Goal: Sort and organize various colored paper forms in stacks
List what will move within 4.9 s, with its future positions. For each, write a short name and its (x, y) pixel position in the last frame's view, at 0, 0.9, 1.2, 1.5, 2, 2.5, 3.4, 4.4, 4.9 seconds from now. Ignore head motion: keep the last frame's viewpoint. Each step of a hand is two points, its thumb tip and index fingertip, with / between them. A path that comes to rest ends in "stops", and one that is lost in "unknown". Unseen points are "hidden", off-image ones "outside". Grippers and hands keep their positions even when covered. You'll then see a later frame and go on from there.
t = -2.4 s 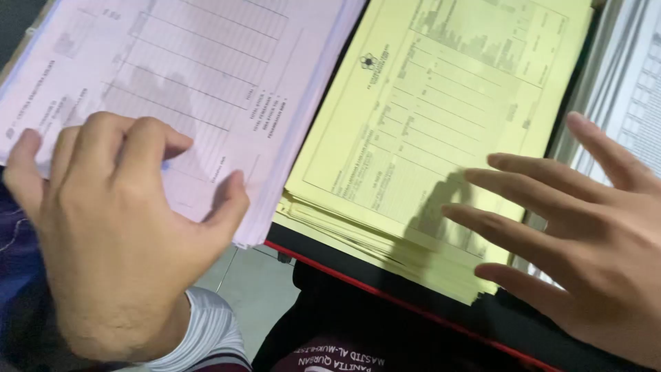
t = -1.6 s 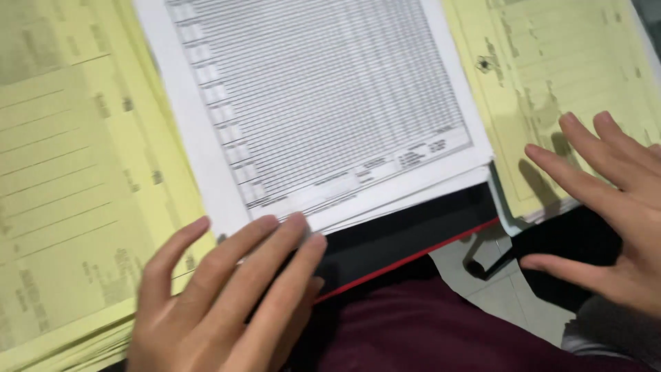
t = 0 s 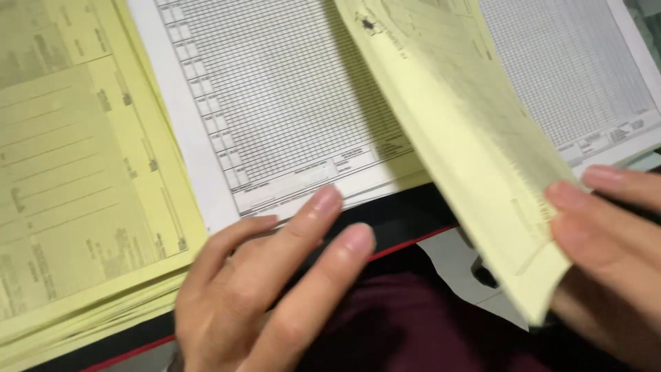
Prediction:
yellow form with flower logo: (465, 119) (179, 114) outside (18, 153) (41, 142) (104, 134) (74, 132) stops
white grid form: (558, 57) (558, 57) (558, 57) (558, 57) (558, 57) (558, 57) (558, 57) (558, 57) (573, 29)
left hand: (380, 324)/(361, 230) (137, 266)/(85, 269) (55, 320)/(36, 319) (120, 313)/(50, 265) (127, 281)/(69, 242) (126, 288)/(87, 248) (138, 278)/(102, 240) unknown
right hand: (531, 274)/(573, 223) (334, 254)/(319, 234) (177, 271)/(148, 240) (158, 278)/(134, 233) (102, 212)/(14, 167) (15, 133)/(25, 67) (298, 342)/(165, 312) (535, 186)/(541, 89) outside/(660, 58)

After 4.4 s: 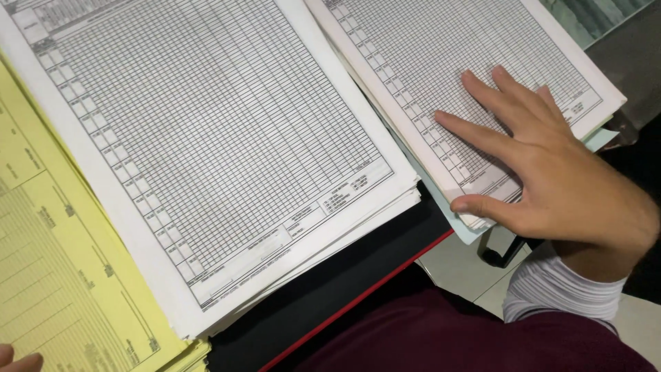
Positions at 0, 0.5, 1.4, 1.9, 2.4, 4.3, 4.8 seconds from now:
white grid form: (454, 52) (462, 50) (228, 213) (192, 154) (195, 131) (196, 110) (205, 94)
right hand: (457, 210)/(437, 119) (556, 141)/(527, 76) (325, 362)/(295, 307) (302, 271)/(253, 271) (284, 272)/(242, 246) unknown

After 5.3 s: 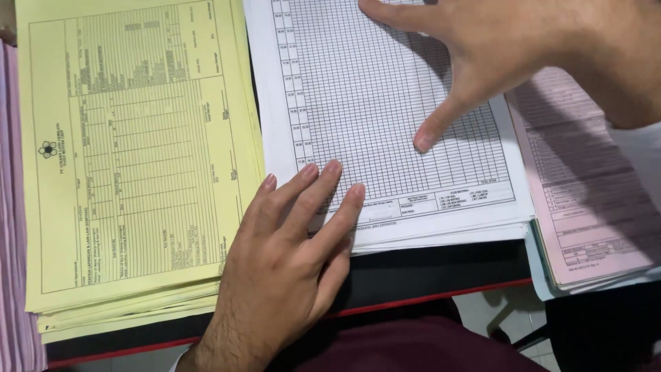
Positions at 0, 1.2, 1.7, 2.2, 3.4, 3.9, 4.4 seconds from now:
white grid form: (382, 70) (356, 79) (356, 79) (356, 79) (356, 79) hidden hidden
pink checklist form: (594, 145) (652, 105) (630, 97) (532, 119) outside outside outside
left hand: (346, 241)/(363, 189) (339, 236)/(357, 189) (340, 231)/(357, 187) (359, 225)/(356, 176) outside outside outside

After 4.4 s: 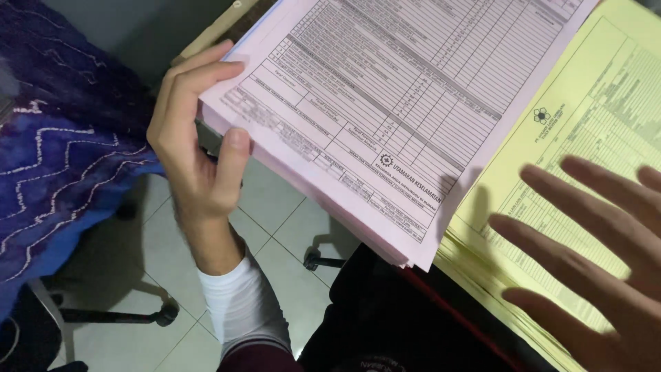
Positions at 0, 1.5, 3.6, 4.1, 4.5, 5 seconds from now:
pink checklist form: (413, 57) (409, 58) (391, 61) (400, 61) stops
left hand: (240, 129)/(238, 70) (346, 241)/(356, 161) (393, 199)/(360, 92) (394, 200)/(368, 94) (404, 198)/(362, 102) (574, 340)/(576, 251)
right hand: (504, 295)/(497, 219) (377, 157)/(329, 93) (398, 57)/outside (474, 288)/(430, 189) (606, 364)/(600, 273) outside

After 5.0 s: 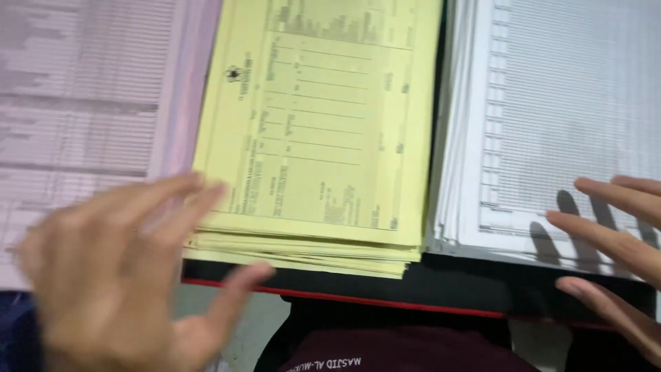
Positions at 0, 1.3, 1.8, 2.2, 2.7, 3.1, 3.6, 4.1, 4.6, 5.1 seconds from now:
yellow form with two tables: hidden outside (604, 163) (500, 124) (348, 79) (343, 60) (347, 60) (349, 67) (347, 65) (342, 63)
left hand: (268, 266)/(214, 195) (533, 264)/(542, 235) (615, 282)/outside outside/(486, 272) (311, 250)/(316, 238) (278, 209)/(291, 210) (277, 234)/(288, 193) (286, 223)/(288, 200) (339, 214)/(287, 122) (340, 215)/(288, 123)
right hand: (575, 280)/(559, 211) outside unknown

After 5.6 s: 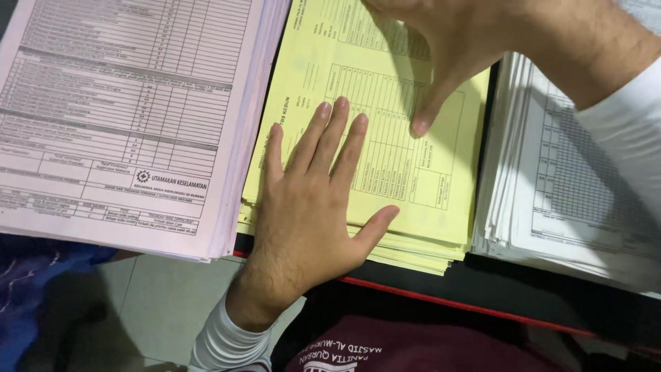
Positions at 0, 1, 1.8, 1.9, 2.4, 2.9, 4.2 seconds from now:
yellow form with two tables: (382, 67) (314, 59) stops
left hand: (398, 208)/(363, 114) (437, 223)/(419, 147) (527, 243)/(556, 214) (528, 244)/(558, 216) (537, 250)/(564, 217) (568, 260)/(590, 230) (557, 263)/(573, 259)

